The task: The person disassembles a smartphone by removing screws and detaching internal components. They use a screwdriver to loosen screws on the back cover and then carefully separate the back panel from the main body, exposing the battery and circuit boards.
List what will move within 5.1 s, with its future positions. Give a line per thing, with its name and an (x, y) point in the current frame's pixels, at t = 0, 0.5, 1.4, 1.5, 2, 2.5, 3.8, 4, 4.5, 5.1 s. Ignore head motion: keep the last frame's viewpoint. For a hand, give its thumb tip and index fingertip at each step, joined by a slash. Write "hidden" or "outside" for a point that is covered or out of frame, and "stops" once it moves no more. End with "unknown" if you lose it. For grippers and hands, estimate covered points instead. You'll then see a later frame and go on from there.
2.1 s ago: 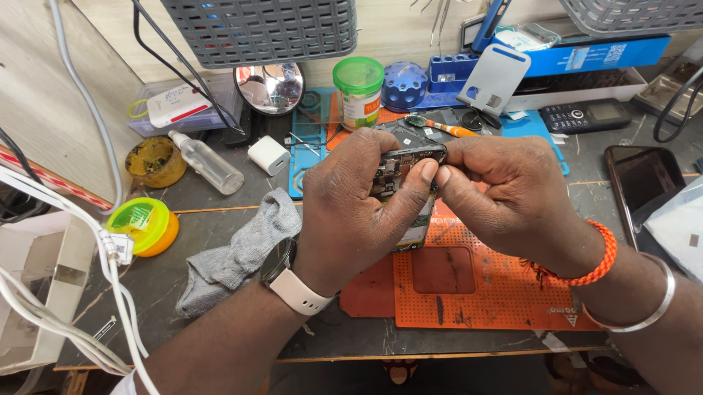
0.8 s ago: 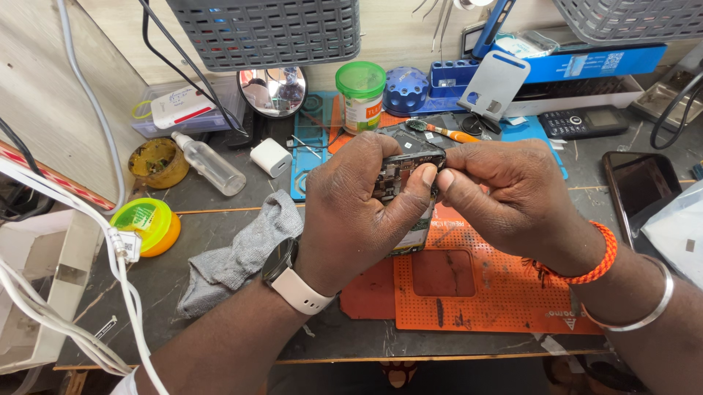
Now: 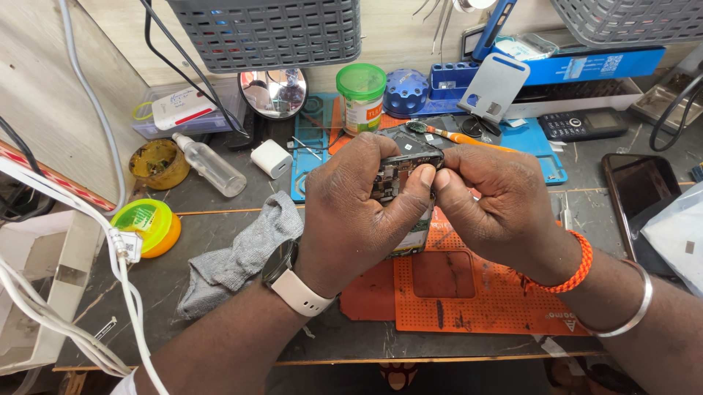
left hand: (430, 174)/(399, 158) (431, 171)/(399, 157) (434, 175)/(398, 162) (438, 178)/(400, 162) (427, 174)/(396, 158) (430, 175)/(396, 163) (428, 173)/(395, 163) (427, 174)/(396, 162) (413, 151)/(387, 154) (418, 161)/(396, 161)
right hand: (439, 176)/(430, 176) (434, 191)/(433, 178) (436, 188)/(423, 185) (436, 190)/(418, 185) (429, 188)/(424, 184) (429, 197)/(420, 185) (428, 193)/(426, 184) (426, 191)/(428, 189) (418, 184)/(441, 160) (434, 169)/(437, 150)

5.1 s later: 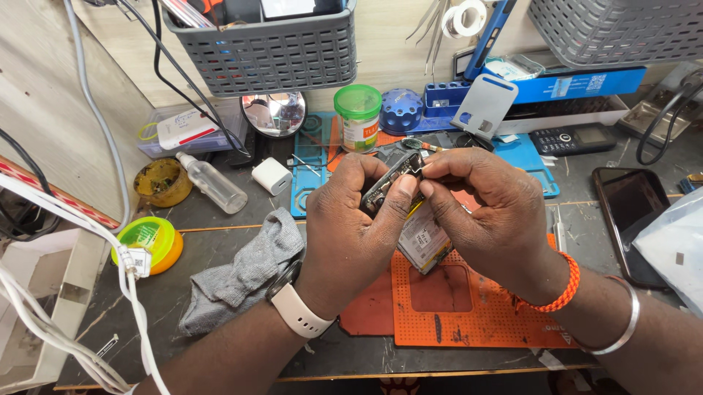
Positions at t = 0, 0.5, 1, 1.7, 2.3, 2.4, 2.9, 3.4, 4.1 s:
opened smartphone with exposed battery: (410, 216) (406, 220) (403, 222) (402, 223) (410, 224) (414, 222) (415, 228) (418, 229) (406, 219)
left hand: (410, 182)/(389, 181) (413, 185)/(404, 185) (402, 186)/(391, 191) (397, 182)/(394, 191) (403, 186)/(397, 188) (410, 190)/(403, 189) (416, 202)/(406, 193) (417, 203)/(407, 193) (398, 178)/(392, 180)
right hand: (426, 188)/(428, 170) (426, 195)/(422, 180) (421, 198)/(421, 185) (424, 201)/(412, 187) (432, 194)/(429, 166) (440, 190)/(428, 174) (433, 194)/(435, 176) (432, 194)/(432, 181) (421, 204)/(411, 176)

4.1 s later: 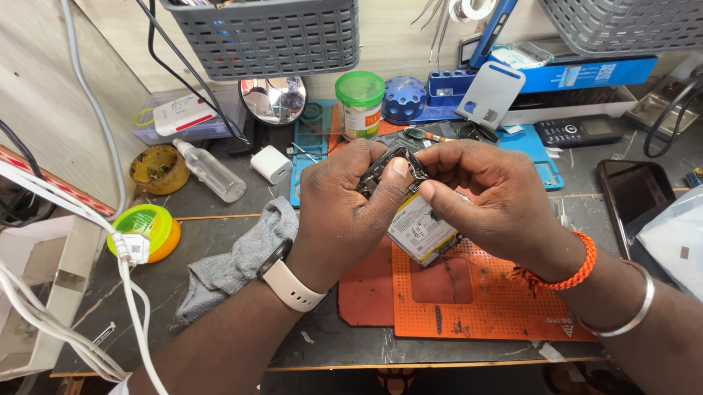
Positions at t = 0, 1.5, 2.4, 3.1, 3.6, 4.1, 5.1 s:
opened smartphone with exposed battery: (410, 207) (408, 205) (378, 210) (378, 209) (378, 209) (379, 209) (386, 213)
silver precision screwdriver: hidden hidden (438, 187) (431, 202) (425, 210) (427, 210) (439, 192)
left hand: (403, 165)/(396, 167) (403, 162)/(394, 166) (364, 151)/(360, 162) (364, 152)/(361, 159) (363, 152)/(358, 163) (376, 158)/(360, 165) (392, 167)/(369, 179)
right hand: (425, 192)/(416, 163) (438, 165)/(444, 154) (448, 202)/(446, 186) (409, 206)/(405, 178) (402, 211)/(397, 185) (404, 211)/(398, 187) (401, 183)/(406, 174)

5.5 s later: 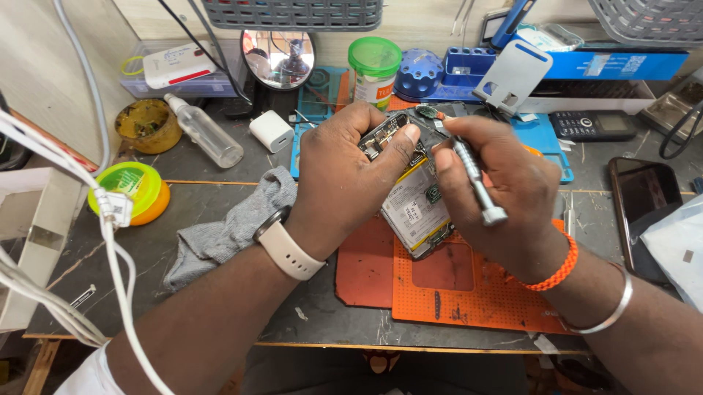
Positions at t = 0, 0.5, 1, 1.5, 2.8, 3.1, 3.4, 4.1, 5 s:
opened smartphone with exposed battery: (406, 187) (400, 187) (401, 188) (401, 191) (420, 202) (419, 203) (420, 203) (414, 201) (430, 178)
silver precision screwdriver: (470, 169) (451, 202) (453, 201) (458, 204) (474, 149) (475, 145) (475, 147) (471, 153) (492, 137)
left hand: (416, 133)/(391, 141) (406, 139)/(395, 131) (406, 139)/(395, 134) (410, 142)/(392, 143) (423, 141)/(410, 151) (417, 134)/(406, 144) (417, 137)/(408, 149) (408, 143)/(399, 146) (417, 144)/(409, 116)
right hand: (443, 153)/(451, 127) (420, 188)/(425, 166) (420, 188)/(426, 165) (424, 192)/(432, 169) (438, 167)/(438, 137) (448, 169)/(439, 131) (441, 169)/(438, 134) (430, 172)/(438, 129) (456, 154)/(459, 120)

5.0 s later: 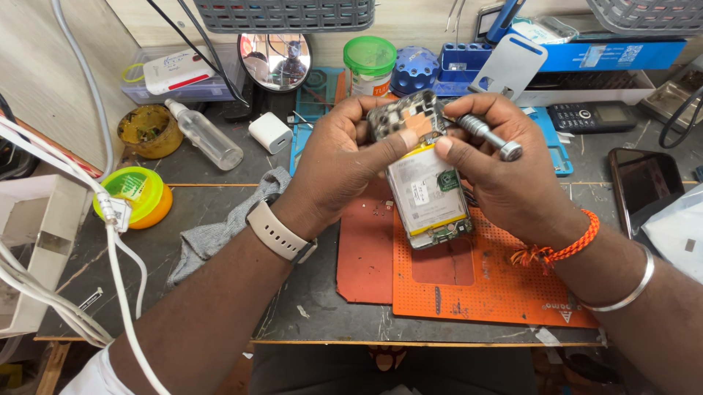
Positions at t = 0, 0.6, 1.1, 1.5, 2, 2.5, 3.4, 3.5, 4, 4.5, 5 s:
opened smartphone with exposed battery: (421, 171) (387, 130) (409, 187) (409, 203) (346, 119) (349, 123) (361, 131) (361, 132) (364, 134) stops
silver precision screwdriver: (479, 129) (508, 97) (513, 94) (478, 129) (487, 126) (471, 143) (460, 166) (458, 167) (458, 169) (476, 139) (465, 151)
left hand: (406, 138)/(398, 112) (380, 133)/(391, 102) (410, 179)/(423, 169) (411, 195)/(423, 186) (334, 104)/(344, 89) (336, 107)/(344, 98) (352, 116)/(361, 109) (353, 117)/(362, 108) (357, 120)/(365, 110) (359, 122)/(367, 111) (361, 123)/(368, 116)
right hand: (444, 147)/(447, 114) (469, 108)/(469, 134) (484, 108)/(488, 98) (446, 149)/(448, 151) (449, 137)/(453, 137) (457, 155)/(460, 147) (440, 192)/(455, 177) (437, 192)/(457, 180) (451, 184)/(451, 161) (456, 151)/(465, 160) (457, 174)/(457, 164)

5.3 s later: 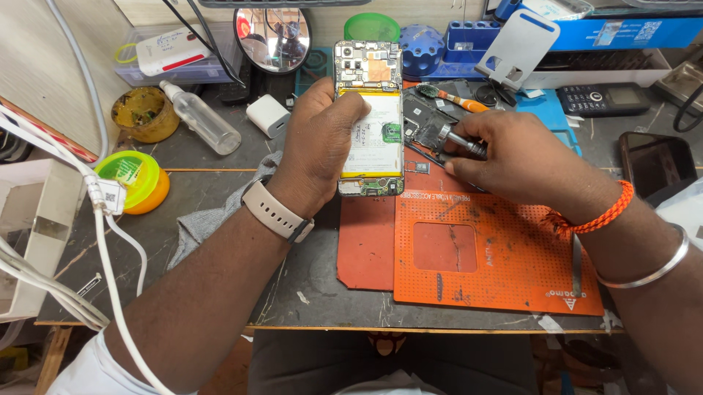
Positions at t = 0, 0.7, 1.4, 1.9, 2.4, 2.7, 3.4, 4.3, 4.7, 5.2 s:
opened smartphone with exposed battery: (368, 120) (371, 121) (373, 124) (375, 123) (384, 128) (378, 127) (378, 123) (392, 64) (395, 62) (398, 75)
silver precision screwdriver: (466, 144) (467, 142) (476, 125) (479, 117) (429, 188) (429, 196) (430, 184) (487, 114) (488, 111) (479, 115)
small black speaker cover: hidden hidden hidden hidden hidden hidden (391, 187) (420, 127) (422, 126) (419, 142)
left hand: (364, 105)/(371, 97) (367, 107)/(377, 94) (365, 108)/(375, 97) (365, 109)/(374, 96) (375, 117)/(380, 100) (371, 116)/(378, 97) (375, 117)/(379, 96) (403, 138)/(371, 37) (403, 138)/(364, 36) (401, 154)/(395, 70)
right hand: (449, 169)/(454, 147) (449, 167)/(462, 154) (457, 139)/(472, 139) (452, 132)/(466, 122) (418, 202)/(408, 183) (414, 206)/(405, 192) (404, 203)/(411, 177) (441, 138)/(450, 120) (442, 124)/(454, 114) (441, 134)/(442, 125)

